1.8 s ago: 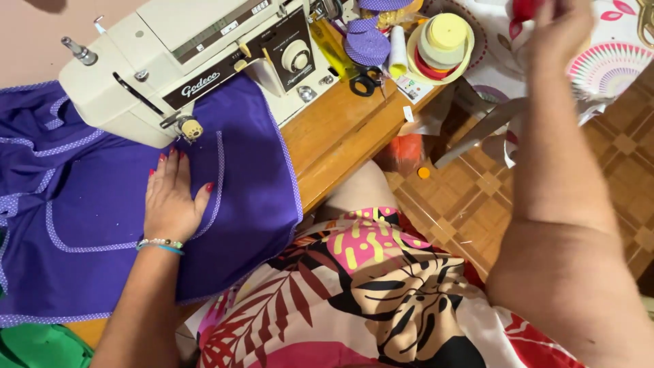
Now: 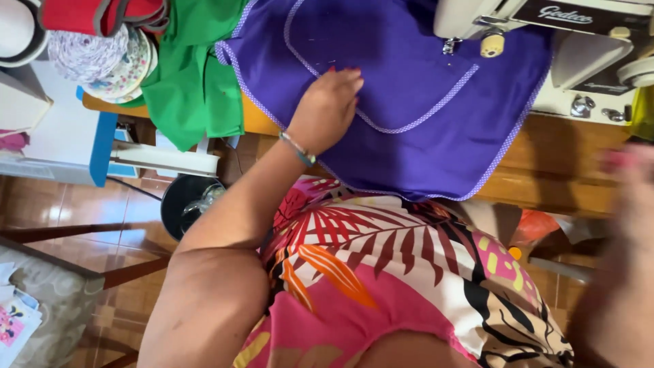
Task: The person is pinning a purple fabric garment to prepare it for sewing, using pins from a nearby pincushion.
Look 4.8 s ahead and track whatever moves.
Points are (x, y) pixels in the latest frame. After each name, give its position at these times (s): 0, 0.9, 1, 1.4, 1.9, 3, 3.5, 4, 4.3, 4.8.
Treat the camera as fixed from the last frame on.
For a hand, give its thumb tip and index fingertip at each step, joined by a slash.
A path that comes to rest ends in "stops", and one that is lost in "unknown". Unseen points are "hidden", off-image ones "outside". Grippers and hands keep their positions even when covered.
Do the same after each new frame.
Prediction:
sewing pin: hidden (363, 93) (364, 92) (362, 94) (361, 95) (356, 96) (354, 96) (350, 99) (354, 87) (354, 87)
left hand: (356, 100)/(364, 82) (369, 145)/(363, 107) (369, 144)/(363, 107) (369, 147)/(363, 107) (367, 147)/(363, 108) (368, 145)/(360, 109) (367, 143)/(359, 109) (366, 139)/(359, 108) (362, 145)/(356, 112) (376, 145)/(376, 98)
right hand: (569, 147)/(578, 144) (375, 88)/(374, 89) (379, 89)/(374, 90) (382, 93)/(375, 85) (383, 93)/(369, 88) (370, 89)/(369, 93) (369, 89)/(368, 93) (363, 92)/(363, 97) (376, 86)/(371, 80) (416, 123)/(402, 115)

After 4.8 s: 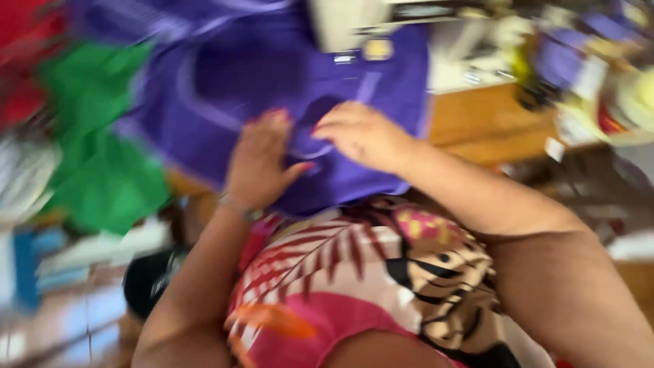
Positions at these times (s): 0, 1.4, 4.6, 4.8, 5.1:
right hand: (333, 137)/(318, 133) outside unknown

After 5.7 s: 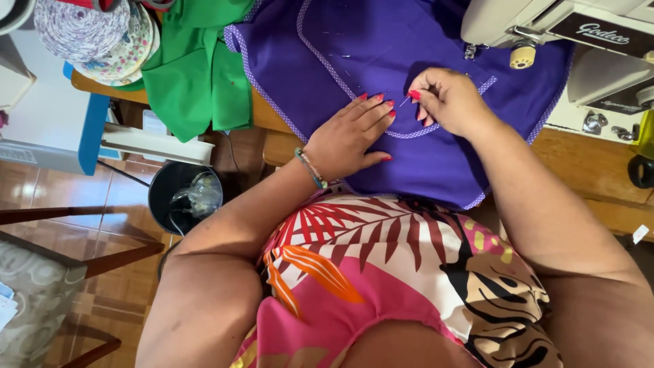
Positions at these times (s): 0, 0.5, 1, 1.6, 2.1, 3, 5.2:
sewing pin: (404, 101) (405, 100) (405, 100) (399, 106) (393, 110) hidden hidden
left hand: (393, 160)/(393, 115) (391, 161)/(393, 119) (389, 164)/(391, 119) (387, 166)/(391, 124) (387, 164)/(390, 128) (403, 167)/(403, 109) (411, 172)/(421, 119)
right hand: (415, 95)/(411, 96) (419, 95)/(411, 98) (417, 95)/(411, 98) (403, 99)/(402, 103) (397, 105)/(399, 107) (420, 106)/(418, 82) (627, 178)/(626, 172)

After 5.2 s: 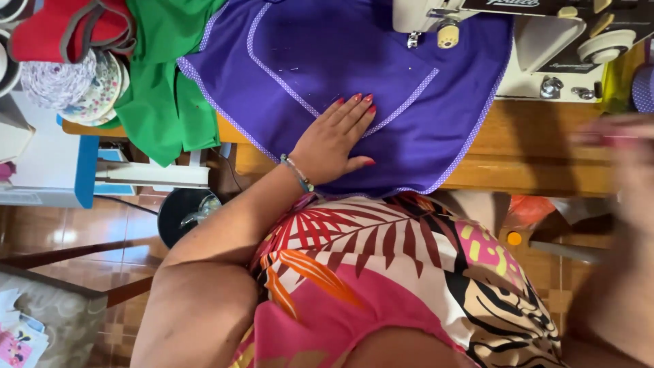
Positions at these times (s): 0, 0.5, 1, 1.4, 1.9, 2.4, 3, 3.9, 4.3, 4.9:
purple apron with dotted trim: (340, 65) (340, 65) (323, 49) (336, 53) stops
sewing pin: hidden hidden hidden (210, 92) (264, 86) (275, 92) (276, 94) (280, 95) (269, 97) (264, 97)
left hand: (375, 162)/(375, 110) (340, 109)/(335, 70) (313, 87)/(305, 41) (372, 134)/(367, 83) (365, 158)/(355, 113) stops
right hand: (565, 134)/(562, 128) (385, 73)/(388, 77) (367, 59)/(370, 63) (377, 77)/(379, 81) (370, 77)/(366, 78) (370, 79)/(365, 79) (369, 80)/(365, 79) (366, 85)/(362, 83) (362, 87)/(364, 90) (359, 89)/(362, 91)

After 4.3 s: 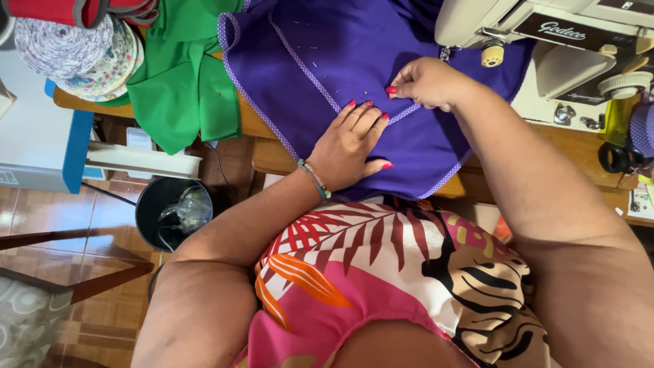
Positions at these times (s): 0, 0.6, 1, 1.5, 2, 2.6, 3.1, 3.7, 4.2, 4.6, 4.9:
purple apron with dotted trim: (371, 55) (370, 55) (372, 57) (372, 57) (372, 57) (372, 57) (372, 57) (372, 57) (383, 79) (376, 84) (378, 85)
sewing pin: (389, 98) (387, 99) (389, 94) (394, 100) hidden hidden hidden (459, 125) stops
left hand: (392, 167)/(386, 118) (392, 163)/(389, 115) (389, 165)/(388, 118) (388, 165)/(389, 116) (402, 151)/(402, 96) (398, 157)/(399, 99) (398, 158)/(400, 98) (264, 39)/(263, 4) (270, 78)/(253, 64) (290, 66)/(295, 24) (298, 43)/(271, 4)
right hand: (391, 92)/(392, 95) (389, 93)/(390, 96) (393, 93)/(388, 83) (395, 99)/(391, 94) (416, 123)/(414, 96) (414, 136)/(415, 105) (416, 135)/(418, 106) (424, 139)/(430, 103) (469, 120)/(469, 96) (428, 130)/(459, 85) (434, 132)/(457, 83)

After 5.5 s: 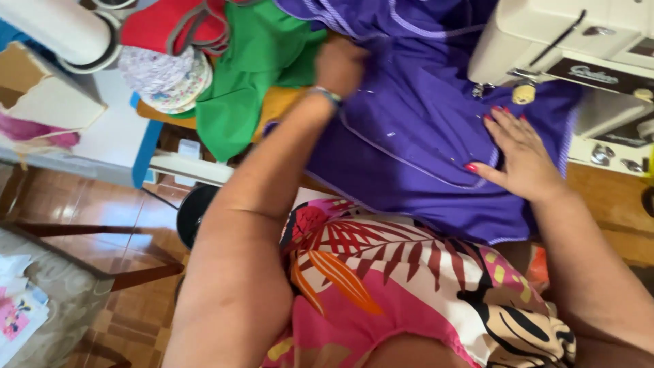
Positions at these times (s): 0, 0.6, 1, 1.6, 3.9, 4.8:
purple apron with dotted trim: (421, 114) (398, 130) (401, 135) (371, 119) (380, 111) (377, 111)
left hand: (356, 63)/(368, 55) (427, 102)/(445, 81) (401, 89)/(402, 60) (433, 107)/(436, 107) (470, 153)/(472, 101) (458, 128)/(472, 99)
right hand: (474, 169)/(485, 119) (449, 173)/(472, 123) (451, 177)/(477, 130) (504, 113)/(503, 97) unknown

